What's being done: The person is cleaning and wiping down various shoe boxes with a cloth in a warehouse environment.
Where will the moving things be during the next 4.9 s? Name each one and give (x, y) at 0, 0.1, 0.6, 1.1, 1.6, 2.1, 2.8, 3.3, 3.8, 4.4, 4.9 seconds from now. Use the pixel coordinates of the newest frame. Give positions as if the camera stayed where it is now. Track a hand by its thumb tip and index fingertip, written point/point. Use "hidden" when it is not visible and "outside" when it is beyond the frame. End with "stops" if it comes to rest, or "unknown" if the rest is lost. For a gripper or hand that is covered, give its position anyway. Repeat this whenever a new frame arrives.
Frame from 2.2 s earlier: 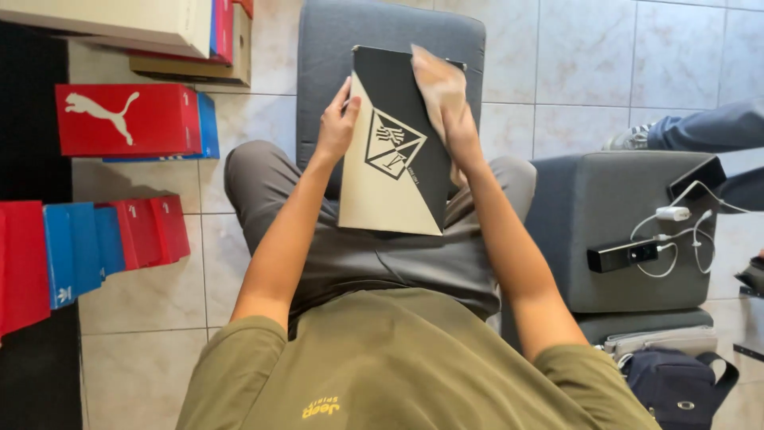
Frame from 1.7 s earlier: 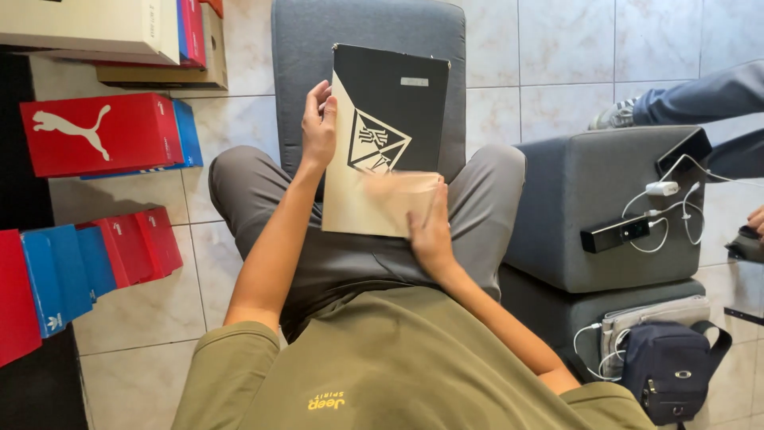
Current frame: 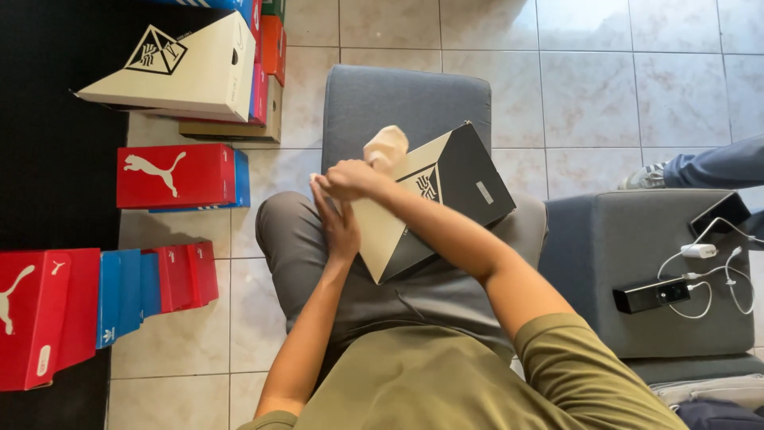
pale peach cloth: (382, 153) (382, 157) (485, 180) (475, 225) (520, 240) (341, 283) (324, 248) (295, 230) (358, 274) (331, 281) (290, 217)
black and cream shoe box: (420, 197) (422, 195) (431, 204) (432, 203) (439, 189) (358, 225) (366, 214) (371, 208) (366, 210) (371, 204) (376, 209)
left hand: (345, 200)/(316, 182) (339, 201)/(307, 183) (344, 200)/(346, 186) (389, 190)/(376, 185) (411, 154)/(385, 142) (245, 228)/(199, 211) (254, 206)/(242, 191) (262, 233)/(266, 215) (268, 227)/(252, 203) (265, 224)/(251, 200) (274, 228)/(256, 203)
right hand: (318, 180)/(340, 186) (316, 180)/(335, 192) (448, 163)/(464, 133) (437, 214)/(447, 189) (520, 210)/(516, 220) (345, 266)/(339, 243) (310, 273)/(295, 259) (285, 241)/(265, 219) (347, 285)/(338, 287) (323, 315)/(309, 308) (295, 212)/(276, 193)

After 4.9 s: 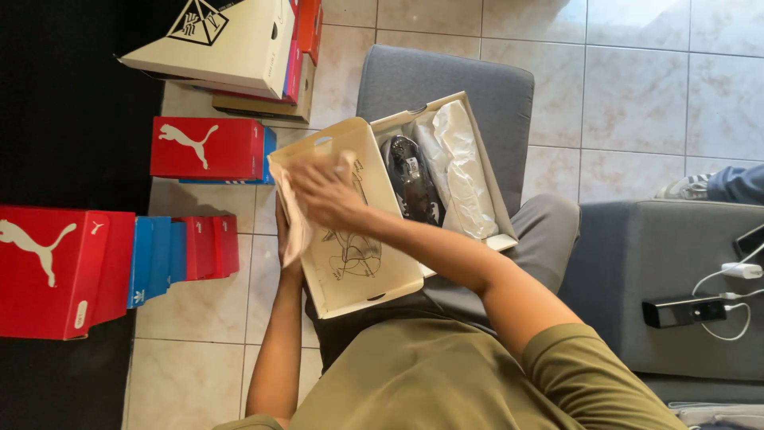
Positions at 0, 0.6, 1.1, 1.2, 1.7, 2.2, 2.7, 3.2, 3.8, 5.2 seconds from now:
pale peach cloth: (304, 205) (328, 250) (362, 212) (394, 265) (526, 218) (384, 98) (472, 225) (443, 60) (382, 216) (501, 169)
black and cream shoe box: (392, 203) (382, 193) (378, 195) (378, 195) (442, 157) (428, 159) (435, 163) (430, 158) (429, 147) (224, 159)
left hand: (289, 215)/(273, 189) (287, 209)/(270, 181) (280, 213)/(268, 183) (279, 212)/(266, 179) (421, 198)/(417, 155) (376, 237)/(370, 212) (405, 222)/(388, 197) (410, 218)/(386, 191) (428, 101)/(433, 98) (238, 198)/(266, 187)
right hand: (310, 201)/(293, 181) (334, 258)/(331, 259) (372, 187)/(372, 188) (406, 229)/(406, 229) (546, 245)/(549, 232) (375, 132)/(370, 105) (463, 251)/(457, 226) (452, 72)/(446, 68) (388, 220)/(393, 224) (514, 147)/(484, 148)

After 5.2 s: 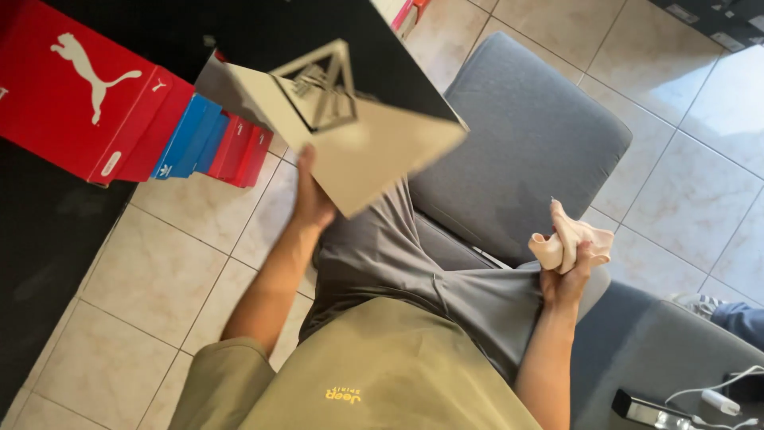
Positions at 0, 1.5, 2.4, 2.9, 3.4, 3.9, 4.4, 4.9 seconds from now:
pale peach cloth: (571, 242) (527, 216) (525, 230) (636, 254) (602, 228) (645, 223) (486, 103) (571, 176)
black and cream shoe box: (320, 96) (276, 34) stops
black and cream shoe box: hidden outside outside (510, 115) (490, 171) (523, 155) (537, 150) (533, 148)
left hand: (313, 141)/(339, 140) outside/(342, 13) (371, 43)/(355, 41) (504, 194)/(460, 165) (447, 122)/(442, 85) (467, 133)/(451, 101) (445, 137)/(455, 112) (444, 131)/(451, 111)
right hand: (598, 230)/(564, 214) (536, 213)/(539, 207) (541, 231)/(538, 228) (628, 255)/(639, 256) (583, 221)/(574, 231) (615, 231)/(618, 233) (477, 104)/(485, 97) (560, 177)/(613, 151)

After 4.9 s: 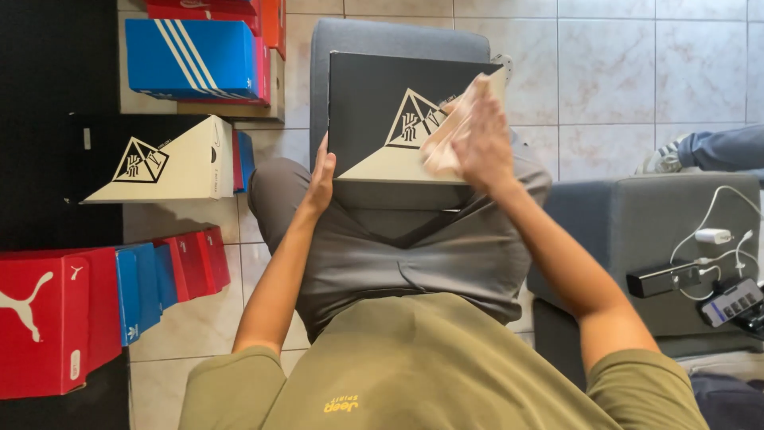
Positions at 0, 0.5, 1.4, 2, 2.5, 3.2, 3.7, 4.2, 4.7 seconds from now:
pale peach cloth: (456, 129) (397, 72) (356, 143) (492, 85) (491, 143) (454, 84) (337, 89) (471, 140) (447, 67)
black and cream shoe box: (415, 122) (414, 111) (418, 137) (415, 117) (411, 116) (402, 114) (420, 136) (412, 135) (405, 150)
left hand: (331, 155)/(328, 132) (333, 157)/(321, 128) (333, 157)/(327, 131) (346, 165)/(323, 132) (334, 163)/(319, 133) (327, 159)/(315, 131) (340, 174)/(346, 153) (329, 54)/(333, 40) (373, 138)/(340, 105)
right hand: (449, 135)/(475, 89) (383, 87)/(408, 45) (353, 174)/(346, 133) (496, 78)/(478, 91) (486, 154)/(498, 131) (422, 92)/(443, 74) (330, 106)/(328, 66) (464, 130)/(470, 149) (443, 64)/(439, 75)

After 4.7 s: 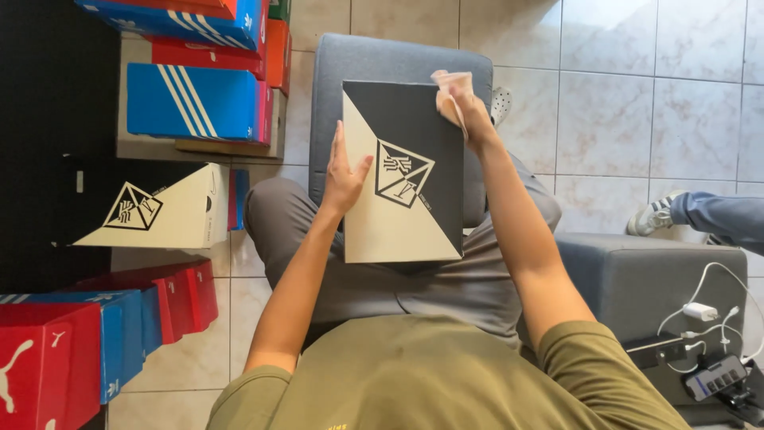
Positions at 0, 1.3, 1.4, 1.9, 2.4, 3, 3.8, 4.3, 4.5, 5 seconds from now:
pale peach cloth: (452, 93) (489, 167) (490, 211) (490, 147) (380, 216) (472, 194) (485, 256) (476, 162) (464, 83) (478, 233)
black and cream shoe box: (403, 173) (414, 168) (414, 172) (413, 183) (417, 179) (419, 167) (412, 172) (416, 168) (412, 174) (419, 167)
left hand: (372, 158)/(341, 122) (334, 186)/(303, 154) (348, 173)/(312, 143) (349, 170)/(321, 142) (318, 174)/(321, 148) (336, 157)/(316, 137) (357, 144)/(337, 119) (371, 166)/(342, 136) (367, 170)/(339, 141) (359, 166)/(345, 140)
right hand: (449, 91)/(444, 99) (476, 149)/(495, 144) (481, 190)/(492, 184) (500, 128)/(474, 129) (370, 224)/(361, 200) (462, 176)/(482, 151) (487, 187)/(472, 178) (479, 143)/(461, 125) (478, 77)/(448, 71) (465, 256)/(483, 229)

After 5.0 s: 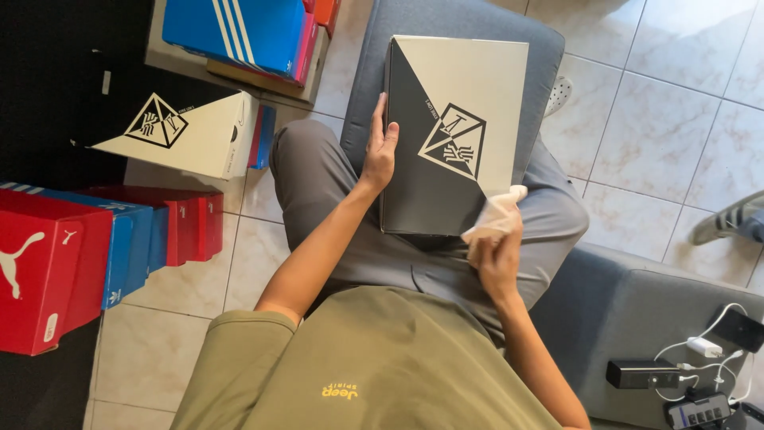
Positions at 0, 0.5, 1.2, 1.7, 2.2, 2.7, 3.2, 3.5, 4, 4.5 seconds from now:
pale peach cloth: (497, 216) (463, 60) (509, 42) (514, 217) (490, 67) (452, 37) (530, 136) (523, 143) (521, 142) (520, 155)
left hand: (393, 126)/(384, 98) (395, 178)/(382, 148) (406, 181)/(389, 146) (401, 176)/(388, 144) (401, 180)/(386, 147) (398, 192)/(420, 154) (406, 184)/(424, 152) stops
right hand: (479, 237)/(502, 213) (443, 91)/(453, 53) (480, 53)/(499, 36) (520, 190)/(506, 175) (465, 104)/(469, 71) (454, 37)/(459, 31) (506, 128)/(522, 103) (512, 148)/(525, 125) (565, 221)/(574, 200) (595, 265)/(600, 248)

